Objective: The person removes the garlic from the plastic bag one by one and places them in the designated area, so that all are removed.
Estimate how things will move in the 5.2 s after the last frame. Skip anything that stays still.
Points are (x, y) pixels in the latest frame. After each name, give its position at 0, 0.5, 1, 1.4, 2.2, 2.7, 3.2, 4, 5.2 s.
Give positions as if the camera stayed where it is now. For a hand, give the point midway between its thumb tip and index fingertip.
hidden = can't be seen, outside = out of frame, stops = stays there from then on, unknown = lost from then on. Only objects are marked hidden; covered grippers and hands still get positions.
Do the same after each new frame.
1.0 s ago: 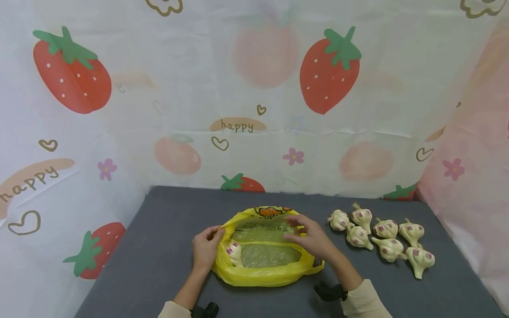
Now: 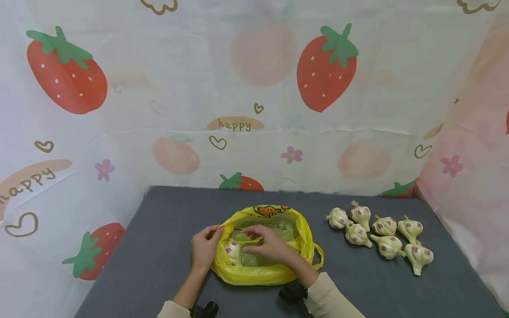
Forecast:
white garlic bulb with purple marks: (233, 251) (233, 251) (233, 251) (232, 250) (236, 247) (244, 242) (252, 237) (280, 229) (335, 236)
right hand: (241, 234) (232, 240) (227, 245) (226, 243) (231, 238) (240, 233) (248, 228) (275, 221) (328, 223)

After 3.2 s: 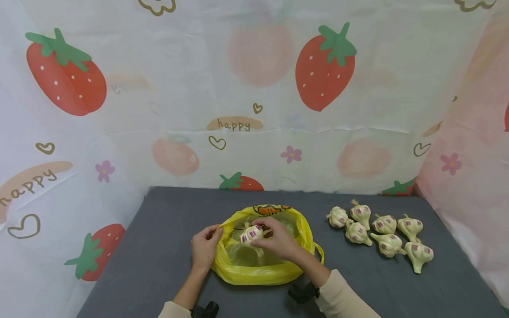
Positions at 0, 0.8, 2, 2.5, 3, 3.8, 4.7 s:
white garlic bulb with purple marks: (252, 237) (280, 229) (335, 235) (351, 239) (370, 245) (369, 254) (372, 254)
right hand: (248, 227) (275, 220) (327, 222) (342, 226) (358, 233) (357, 244) (360, 236)

